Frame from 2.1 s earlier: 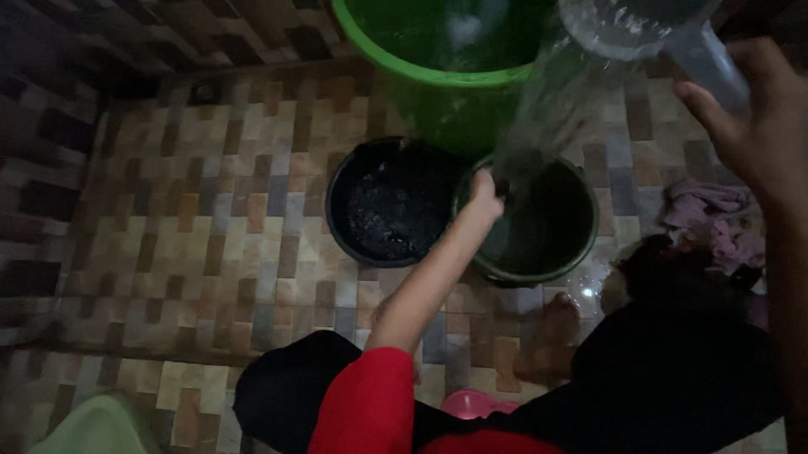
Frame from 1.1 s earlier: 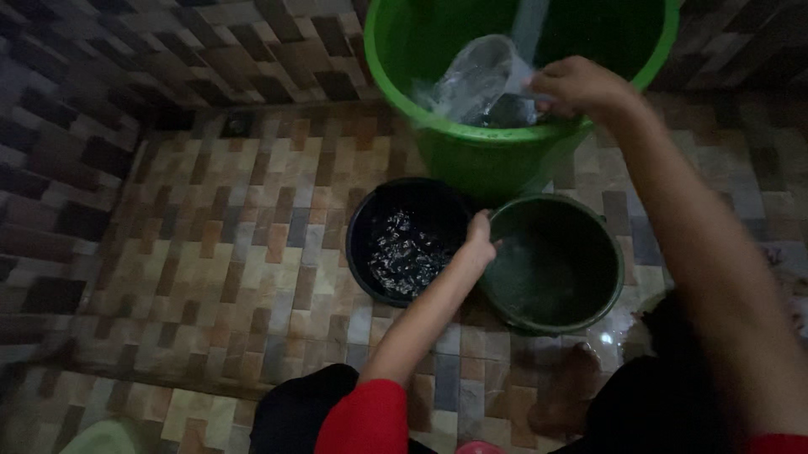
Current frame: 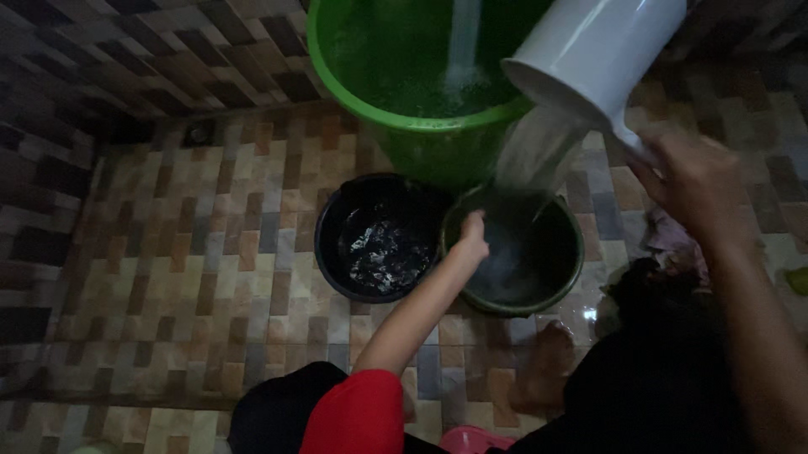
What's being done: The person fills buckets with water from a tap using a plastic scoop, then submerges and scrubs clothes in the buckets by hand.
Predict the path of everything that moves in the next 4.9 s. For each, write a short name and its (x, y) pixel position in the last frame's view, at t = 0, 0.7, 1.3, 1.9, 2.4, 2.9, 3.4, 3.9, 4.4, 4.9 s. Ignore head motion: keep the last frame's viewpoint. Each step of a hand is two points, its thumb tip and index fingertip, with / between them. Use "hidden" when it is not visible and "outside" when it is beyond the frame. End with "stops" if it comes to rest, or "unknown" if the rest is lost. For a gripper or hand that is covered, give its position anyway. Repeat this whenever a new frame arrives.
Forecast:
white plastic water scoop: (593, 53) (441, 41) (557, 37) (581, 30) (443, 72) (494, 46) (608, 76) (516, 6) (447, 25) (585, 39)
left hand: (481, 208)/(490, 212) (454, 200)/(463, 207) (475, 197)/(482, 199) (467, 195)/(474, 196) (448, 196)/(451, 193) (447, 189)/(450, 190) (484, 199)/(483, 200) (461, 187)/(472, 189) (446, 184)/(447, 186) (468, 183)/(474, 188)
right hand: (627, 157)/(650, 144) (498, 57)/(498, 59) (608, 122)/(629, 93) (604, 136)/(618, 119) (470, 84)/(481, 83) (564, 87)/(572, 72) (657, 151)/(684, 132) (558, 57)/(550, 35) (509, 31)/(511, 44) (621, 130)/(646, 112)

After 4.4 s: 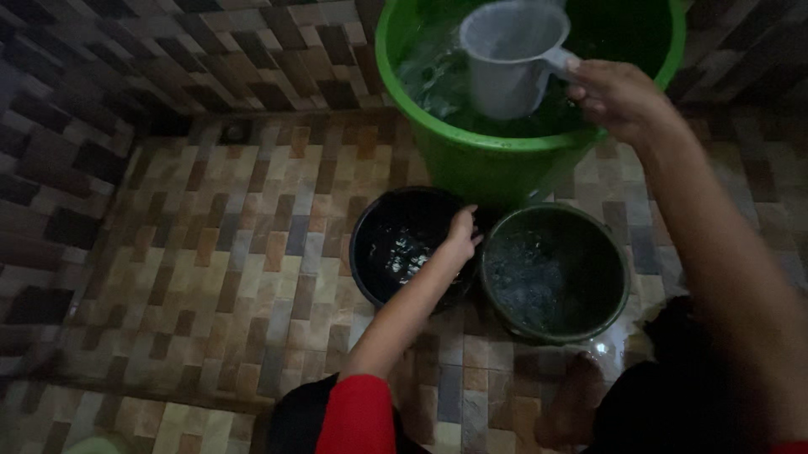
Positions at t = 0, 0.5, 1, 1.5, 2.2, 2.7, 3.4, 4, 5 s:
white plastic water scoop: (513, 55) (656, 84) (667, 128) (512, 91) (626, 102) (625, 115) (483, 87) stops
dark purple garment: hidden hidden hidden hidden hidden hidden (785, 446) (699, 441) (693, 411)
left hand: (474, 206)/(473, 207) (498, 207)/(501, 212) (492, 221)/(493, 227) (485, 222)/(490, 226) (502, 213)/(507, 216) (498, 234)/(491, 237) (603, 238)/(603, 234) (734, 326)/(719, 316) (703, 360)/(688, 351)
right hand: (571, 67)/(568, 79) (675, 174)/(702, 159) (677, 210)/(697, 205) (540, 108)/(546, 90) (680, 180)/(706, 155) (673, 201)/(689, 180) (719, 177)/(730, 152) (732, 385)/(745, 391) (714, 404)/(724, 402)

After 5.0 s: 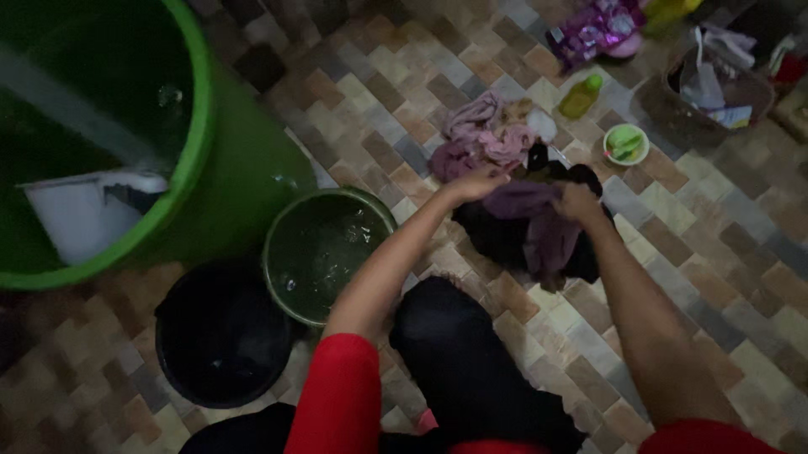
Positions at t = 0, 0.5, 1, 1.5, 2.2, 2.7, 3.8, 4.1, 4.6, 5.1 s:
dark purple garment: (538, 217) (399, 165) (349, 233) (349, 261) (298, 258) (335, 261) (291, 211) (286, 237) (358, 243) (376, 247)
left hand: (511, 179)/(506, 177) (408, 180)/(365, 128) (350, 254)/(349, 241) (335, 255)/(331, 242) (264, 246)/(250, 233) (298, 278)/(288, 264) (276, 227)/(283, 227) (277, 216)/(276, 203) (351, 260)/(348, 237) (367, 252)/(369, 246)
right hand: (546, 198)/(555, 188) (385, 118)/(389, 113) (366, 236)/(358, 227) (360, 230)/(367, 215) (346, 236)/(340, 218) (361, 228)/(363, 233) (326, 107)/(317, 104) (316, 229)/(306, 193) (366, 223)/(358, 218) (371, 226)/(368, 206)

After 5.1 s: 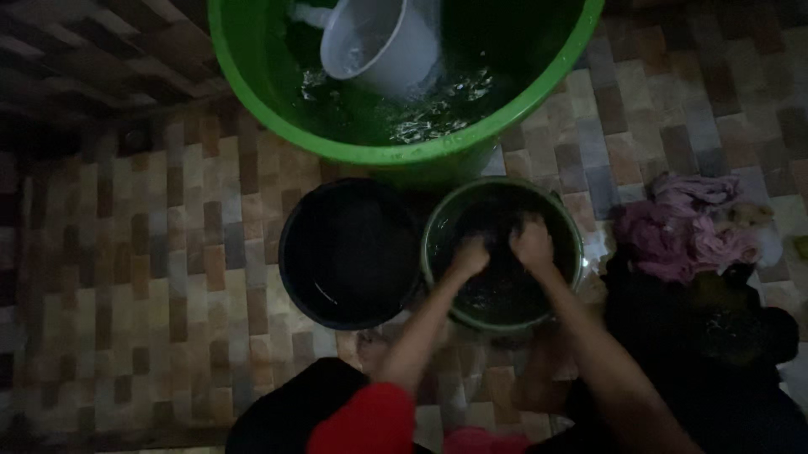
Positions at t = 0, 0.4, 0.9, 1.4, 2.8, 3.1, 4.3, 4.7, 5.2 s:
dark purple garment: (500, 250) (543, 206) (492, 248) (504, 240) (506, 225) (582, 205) (530, 202) (576, 208) (493, 246)
left hand: (485, 247)/(487, 241) (491, 240)/(499, 199) (479, 246)/(483, 221) (488, 237)/(487, 210) (484, 242)/(480, 199) (553, 258)/(526, 159) (525, 229)/(516, 185) (555, 224)/(543, 167) (478, 250)/(468, 231)
right hand: (511, 230)/(520, 209) (565, 196)/(582, 156) (503, 244)/(496, 221) (511, 219)/(520, 194) (539, 224)/(539, 194) (649, 224)/(636, 150) (566, 214)/(555, 180) (620, 217)/(600, 145) (492, 257)/(497, 239)

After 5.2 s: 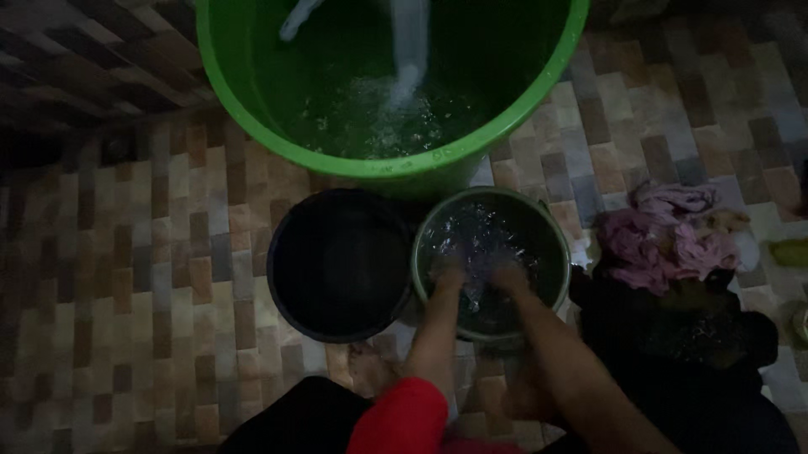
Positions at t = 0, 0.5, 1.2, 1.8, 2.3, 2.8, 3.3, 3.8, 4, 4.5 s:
dark purple garment: (480, 252) (531, 196) (476, 240) (527, 189) (467, 212) (328, 237) (373, 251) (274, 234) (268, 242) (371, 239)
left hand: (465, 256)/(455, 239) (509, 220)/(496, 189) (469, 254)/(457, 227) (512, 224)/(499, 169) (475, 213)/(446, 143) (325, 233)/(290, 191) (353, 256)/(343, 239) (265, 268)/(243, 210) (261, 272)/(226, 214) (371, 263)/(356, 259)
right hand: (480, 263)/(483, 246) (544, 202)/(551, 173) (483, 254)/(486, 228) (531, 210)/(533, 179) (462, 222)/(467, 162) (351, 259)/(330, 200) (385, 250)/(379, 226) (270, 246)/(263, 206) (271, 261)/(259, 210) (390, 255)/(389, 243)

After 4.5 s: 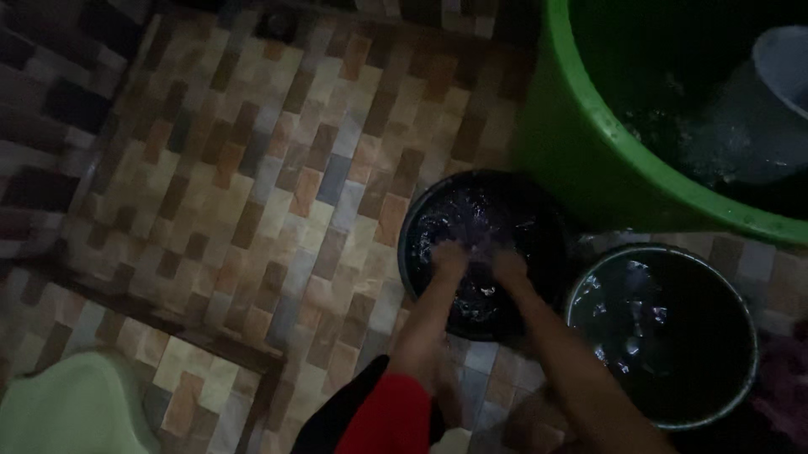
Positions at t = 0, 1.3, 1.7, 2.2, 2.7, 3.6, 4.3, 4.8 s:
dark purple garment: (477, 233) (486, 255) (484, 240) (576, 260) (482, 248) (542, 223) (482, 245) (498, 238)
left hand: (466, 256)/(451, 244) (463, 247)/(462, 242) (462, 260)/(474, 234) (632, 307)/(643, 219) (472, 283)/(463, 235) (480, 207)/(463, 161) (436, 266)/(449, 256) (446, 261)/(461, 253)
right hand: (491, 258)/(493, 246) (501, 251)/(504, 229) (503, 256)/(500, 228) (536, 291)/(578, 200) (498, 265)/(498, 245) (615, 258)/(636, 227) (511, 207)/(492, 207) (515, 201)/(491, 204)

